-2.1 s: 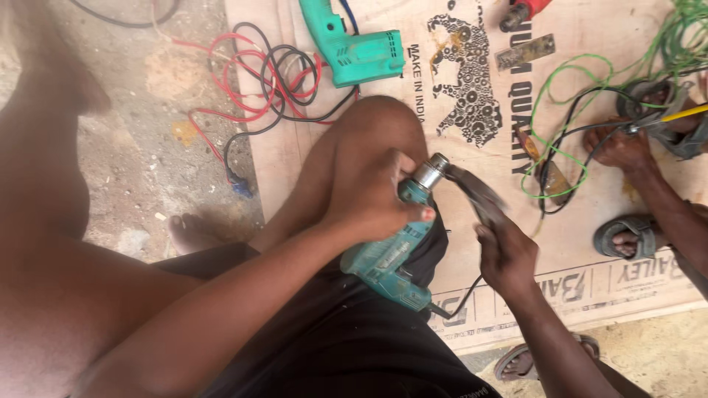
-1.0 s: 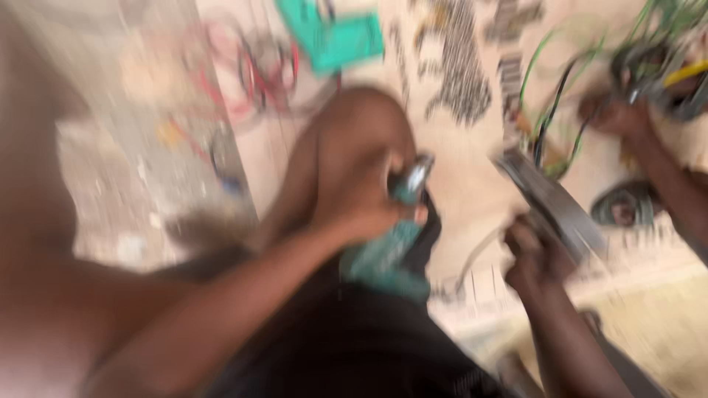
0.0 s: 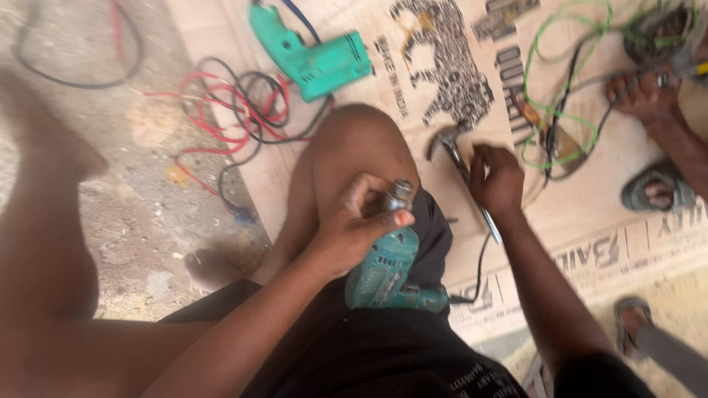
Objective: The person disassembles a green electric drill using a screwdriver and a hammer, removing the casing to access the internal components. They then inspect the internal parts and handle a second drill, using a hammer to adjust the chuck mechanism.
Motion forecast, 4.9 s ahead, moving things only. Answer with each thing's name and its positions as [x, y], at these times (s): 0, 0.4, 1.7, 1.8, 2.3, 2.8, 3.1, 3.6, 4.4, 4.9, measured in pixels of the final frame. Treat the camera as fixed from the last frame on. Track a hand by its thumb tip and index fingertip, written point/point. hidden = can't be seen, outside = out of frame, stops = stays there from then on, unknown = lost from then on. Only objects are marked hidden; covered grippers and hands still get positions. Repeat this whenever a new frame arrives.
metal claw hammer: [469, 180] [448, 165] stops
T-shaped chuck key: hidden hidden hidden outside [429, 121] [428, 180] [420, 184] [418, 191] [420, 199] [429, 212]
left hand: [408, 216]/[400, 193] [399, 209]/[401, 185] [389, 209]/[398, 175] [389, 209]/[398, 176] [394, 202]/[397, 177] [383, 179]/[399, 171] [381, 179]/[397, 174] [384, 177]/[402, 178] [384, 177]/[404, 190] [416, 230]/[396, 212]
right hand: [476, 163]/[475, 151] [451, 225]/[443, 210] unknown

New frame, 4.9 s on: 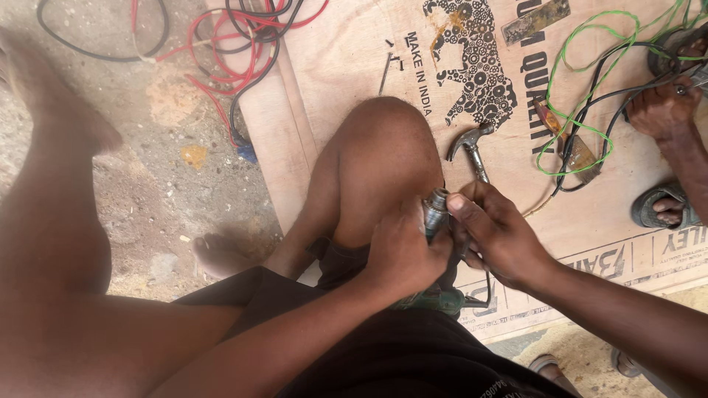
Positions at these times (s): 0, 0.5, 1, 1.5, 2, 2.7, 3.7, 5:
worn teal electric drill: [418, 270] [417, 272] [417, 269] [418, 268] [415, 259] [430, 271] [437, 263] [425, 258]
T-shaped chuck key: [460, 218] [462, 220] [459, 201] [459, 213] [465, 204] [463, 218] [468, 197] [493, 212]
left hand: [444, 234]/[424, 213] [439, 233]/[420, 210] [434, 227]/[419, 211] [436, 235]/[427, 221] [415, 206]/[439, 205] [463, 241]/[444, 212] [472, 253]/[455, 241] [461, 232]/[449, 194]
right hand: [456, 197]/[458, 216] [464, 189]/[460, 220] [440, 210]/[456, 195] [455, 226]/[457, 206] [461, 211]/[464, 192] [459, 188]/[452, 177] [461, 185]/[450, 183] [494, 206]/[515, 183]

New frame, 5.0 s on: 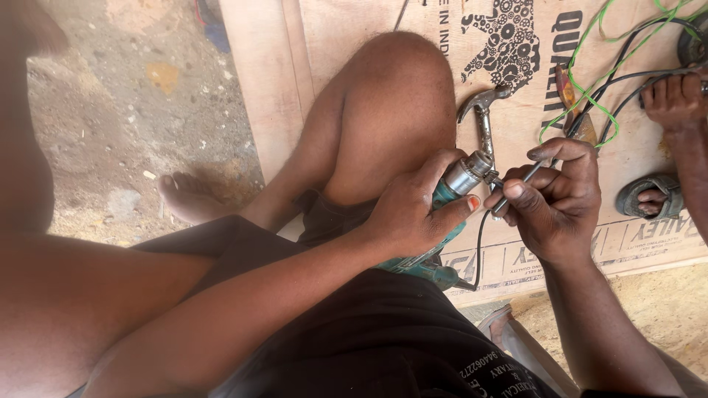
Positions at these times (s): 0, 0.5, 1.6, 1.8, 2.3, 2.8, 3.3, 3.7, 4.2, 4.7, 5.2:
worn teal electric drill: [430, 228] [429, 228] [427, 206] [423, 203] [426, 204] [432, 214] [437, 217] [424, 218] [424, 218] [427, 226] [422, 224]
metal claw hammer: [487, 142] [487, 142] [659, 195] [696, 360] [691, 212] [497, 138] [540, 136] [540, 136] [540, 136] [572, 195] [599, 216]
T-shaped chuck key: [511, 186] [508, 178] [520, 113] [523, 110] [479, 83] [506, 111] [533, 140] [508, 153] [506, 148] [511, 145] [511, 142]
left hand: [475, 204]/[464, 162] [467, 202]/[465, 150] [479, 142]/[457, 129] [477, 145]/[455, 130] [478, 151]/[459, 136] [485, 174]/[482, 159] [494, 196]/[496, 167] [475, 174]/[473, 160] [482, 184]/[467, 164] [475, 168]/[453, 157] [472, 165]/[452, 153]
right hand: [513, 179]/[540, 156] [493, 183]/[516, 144] [614, 220]/[656, 173] [631, 234]/[673, 185] [625, 234]/[707, 191] [488, 148]/[502, 123] [519, 144]/[521, 146] [497, 151]/[511, 165] [543, 140]/[528, 144] [539, 184]/[531, 187] [578, 249]/[579, 257]

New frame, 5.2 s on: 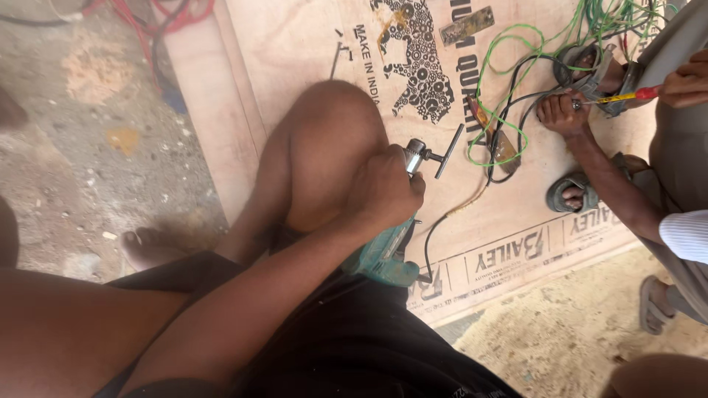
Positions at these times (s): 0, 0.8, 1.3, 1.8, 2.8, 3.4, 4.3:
worn teal electric drill: [386, 237] [382, 235] [372, 236] [365, 231] [398, 248] [395, 245] [404, 244]
metal claw hammer: [520, 199] [565, 225] [557, 223] [483, 221] [443, 155] stops
T-shaped chuck key: [446, 154] [440, 159] [438, 169] [439, 146] [437, 156] [460, 152] [480, 186]
left hand: [418, 178]/[400, 171] [428, 196]/[406, 183] [417, 197]/[409, 186] [414, 196]/[413, 179] [435, 203]/[425, 193] [434, 242]/[420, 195] [440, 234]/[435, 211]
right hand: [522, 238]/[524, 245] [534, 245]/[514, 245] [532, 248]/[514, 248] [469, 231]/[467, 235] [434, 166]/[431, 155] [468, 155]/[460, 152] [460, 196]/[448, 192]

